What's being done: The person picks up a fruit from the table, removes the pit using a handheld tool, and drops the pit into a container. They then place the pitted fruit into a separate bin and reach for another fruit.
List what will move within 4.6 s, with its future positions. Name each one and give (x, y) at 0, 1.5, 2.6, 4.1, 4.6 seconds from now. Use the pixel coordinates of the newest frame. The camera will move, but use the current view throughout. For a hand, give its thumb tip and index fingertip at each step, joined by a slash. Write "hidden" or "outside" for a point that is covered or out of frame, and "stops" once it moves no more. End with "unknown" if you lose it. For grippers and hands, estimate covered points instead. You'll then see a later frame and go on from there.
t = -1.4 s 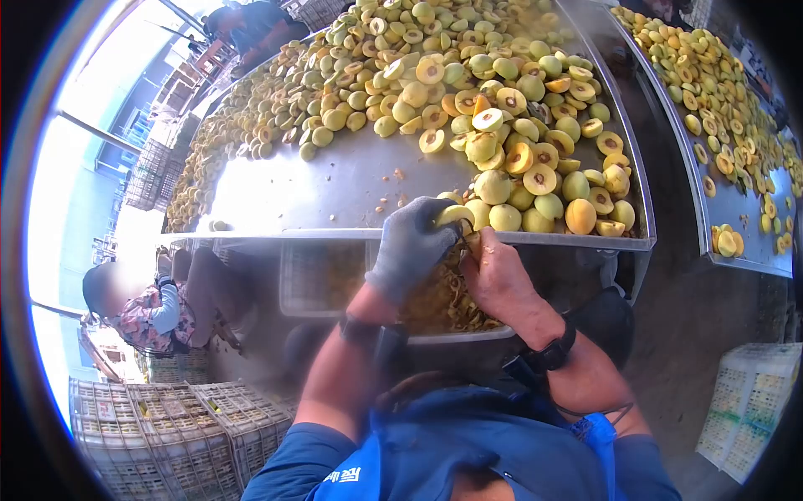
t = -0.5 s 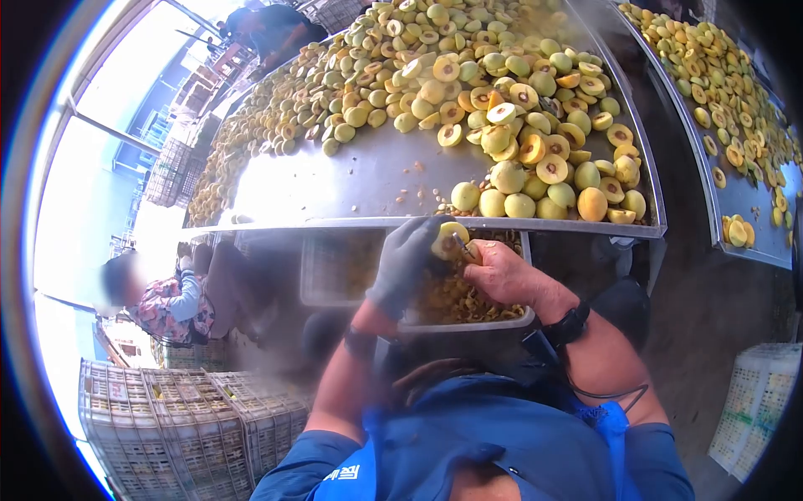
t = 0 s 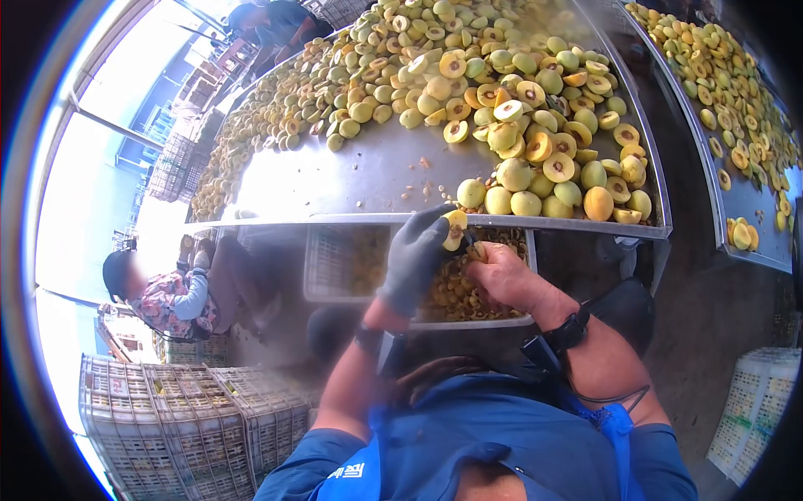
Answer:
pitting knife with wooden handle: (477, 250) (455, 285) (492, 226) (476, 251) (471, 264)
yellow-green peach half: (453, 229) (444, 255) hidden hidden hidden
pale green peach half: (472, 193) (472, 193) (471, 208) (467, 233) (465, 245)
left hand: (440, 223)/(450, 210) (433, 235)/(446, 232) (472, 203)/(479, 184) (456, 231)/(465, 202) (450, 215)/(455, 208)
right hand: (464, 264)/(466, 268) (447, 310)/(456, 312) (479, 237)/(480, 241) (464, 262)/(458, 266) (467, 283)/(457, 282)

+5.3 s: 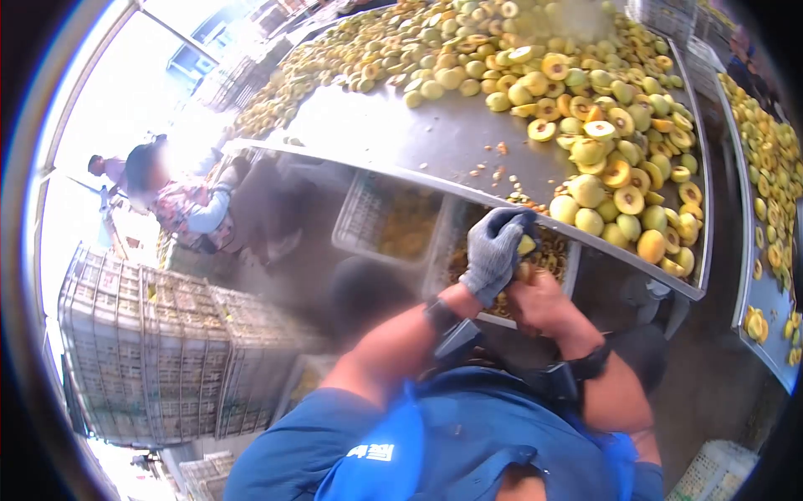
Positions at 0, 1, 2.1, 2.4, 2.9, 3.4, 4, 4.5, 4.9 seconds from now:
pitting knife with wooden handle: (524, 271) (516, 269) (583, 231) (580, 239) (577, 240) (560, 245) (563, 249) (529, 277) (517, 285)
pale green peach half: (524, 245) (408, 208) hidden hidden hidden hidden hidden hidden hidden
yellow-green peach half: (587, 152) (587, 152) (568, 204) (568, 210) (567, 209) (555, 220) (568, 224) (549, 257) hidden
left hand: (520, 223)/(526, 214) (404, 191)/(404, 181) (574, 205)/(579, 188) (570, 216)/(583, 192) (572, 224)/(581, 193) (560, 199)/(566, 200) (574, 210)/(578, 204) (563, 224)/(570, 236) (434, 190)/(420, 190)
right hand: (507, 287)/(509, 290) (505, 286)/(511, 284) (566, 244)/(569, 246) (563, 254)/(565, 253) (559, 261)/(565, 260) (549, 247)/(542, 244) (546, 254)/(538, 255) (513, 296)/(522, 310) (505, 307)/(510, 306)

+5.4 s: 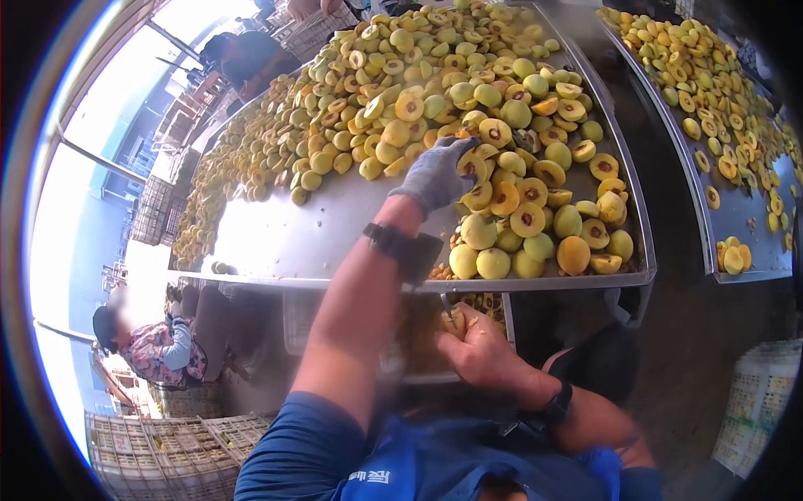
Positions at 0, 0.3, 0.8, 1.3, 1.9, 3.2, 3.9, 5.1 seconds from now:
pitting knife with wooden handle: (453, 319) (464, 302) (471, 301) (448, 331) (417, 368) (448, 299) (454, 323) (428, 354)
pale yellow peach half: (470, 167) (462, 186) (455, 291) (443, 329) (408, 361) hidden hidden hidden
yellow peach half: (414, 192) (414, 192) (414, 192) (414, 192) (414, 192) (424, 231) (434, 302) hidden
left hand: (474, 172)/(473, 140) (461, 187)/(456, 173) (452, 287)/(445, 259) (432, 285)/(445, 279) (405, 316)/(422, 318) (421, 235)/(424, 214) (436, 309)/(437, 283) (347, 249)/(334, 232)
right hand: (440, 336)/(436, 330) (452, 314)/(455, 314) (450, 312)/(452, 315) (433, 347)/(442, 354) (413, 393)/(427, 395) (444, 313)/(453, 306) (440, 332)/(441, 319) (416, 372)/(425, 369)

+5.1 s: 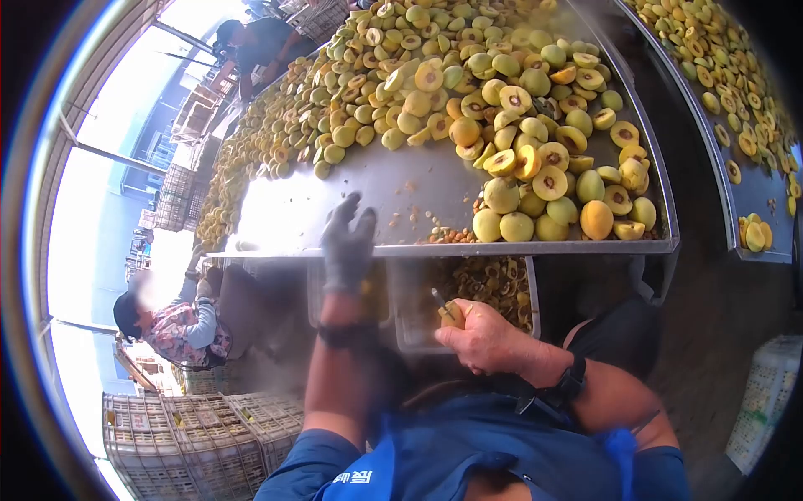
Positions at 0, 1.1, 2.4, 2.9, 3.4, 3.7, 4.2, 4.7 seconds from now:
pitting knife with wooden handle: (449, 313) (480, 268) (466, 302) (456, 318) (444, 327) (443, 317) (461, 274) (478, 270)
orange-yellow peach half: (464, 132) (454, 252) (461, 278) (454, 294) (387, 294) hidden hidden hidden
yellow-green peach half: (469, 149) (469, 149) (469, 149) (469, 149) (469, 149) (469, 149) (454, 175) (450, 261)
left hand: (369, 212)/(356, 196) (438, 260)/(470, 215) (440, 245)/(456, 246) (435, 263)/(461, 256) (377, 276)/(382, 267) (343, 238)/(337, 231) (457, 179)/(456, 168) (447, 245)/(443, 234)
right hand: (437, 331)/(446, 329) (463, 289)/(467, 295) (455, 329)/(453, 334) (448, 345)/(461, 345) (438, 352)/(452, 357) (437, 331)/(443, 332) (451, 286)/(459, 286) (461, 280)/(456, 275)

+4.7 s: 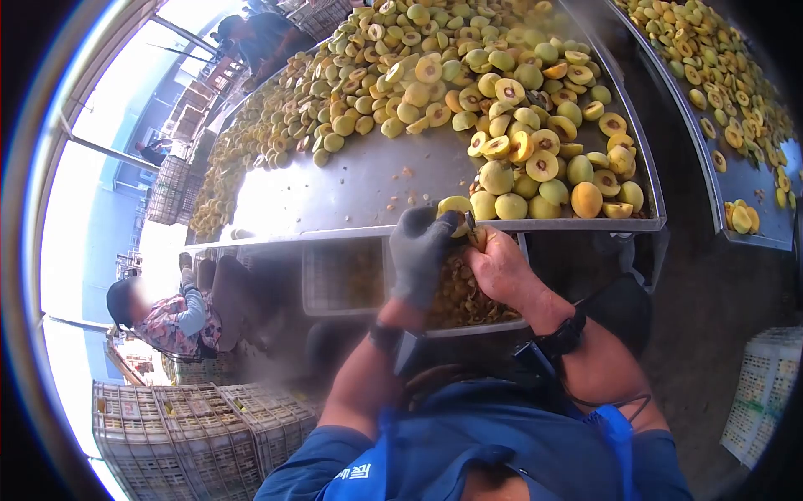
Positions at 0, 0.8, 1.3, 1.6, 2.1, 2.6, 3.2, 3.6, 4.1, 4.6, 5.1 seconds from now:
pitting knife with wooden handle: (477, 238) (472, 242) (473, 238) (472, 240) (476, 239) (472, 247) (462, 266) (451, 283) (441, 305) (456, 272) (475, 241)
yellow-green peach half: (455, 212) (456, 224) (452, 223) (455, 223) (459, 222) (454, 225) (450, 244) (445, 263) (410, 259) hidden hidden
yellow peach half: (478, 144) (478, 144) (478, 144) (478, 144) (478, 144) (478, 144) (478, 144) (478, 144) (478, 144) (478, 144) (466, 159)
left hand: (447, 216)/(443, 207) (454, 235)/(439, 227) (453, 231)/(438, 218) (455, 233)/(438, 223) (455, 232)/(441, 224) (444, 234)/(436, 223) (425, 229)/(446, 223) (438, 241)/(459, 243) (402, 238)/(416, 238) (437, 154)/(431, 142) (463, 161)/(466, 149)
right hand: (461, 247)/(456, 244) (462, 255)/(468, 241) (460, 248)/(468, 238) (461, 252)/(469, 241) (466, 236)/(469, 239) (455, 258)/(445, 253) (443, 280)/(435, 287) (442, 304)/(455, 309) (436, 330)/(440, 327) (446, 284)/(451, 279) (466, 253)/(475, 250)

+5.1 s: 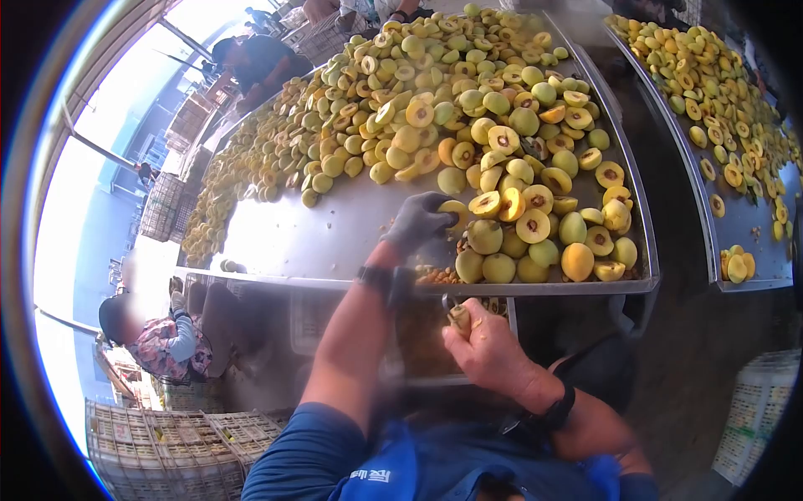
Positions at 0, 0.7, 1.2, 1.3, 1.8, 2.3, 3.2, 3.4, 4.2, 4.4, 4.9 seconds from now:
pitting knife with wooden handle: (458, 317) (449, 326) (427, 352) (424, 361) (428, 355) (472, 308) (472, 323) (465, 327) (452, 331) (442, 338) (442, 343)
yellow peach half: (454, 217) (433, 305) (425, 332) (425, 342) hidden hidden hidden hidden hidden hidden hidden
yellow peach half with red center: (484, 203) (484, 203) (484, 203) (484, 203) (484, 203) (482, 207) (455, 283) (453, 293) (438, 298) (430, 311) (433, 314)
left hand: (451, 219)/(455, 205) (435, 311)/(435, 287) (434, 324)/(439, 306) (431, 327)/(437, 313) (363, 250)/(363, 243) (480, 213)/(479, 203) (451, 301)/(446, 275) (448, 308)/(443, 280) (429, 309)/(428, 289) (421, 296)/(437, 294) (429, 305)/(443, 295)
right hand: (448, 330)/(458, 325) (432, 335)/(426, 326) (417, 369)/(427, 376) (414, 377)/(429, 383) (421, 368)/(426, 367) (461, 320)/(472, 318) (457, 335)/(447, 328) (447, 337)/(444, 333) (439, 346)/(446, 351) (433, 352)/(442, 360) (433, 361)/(444, 367)

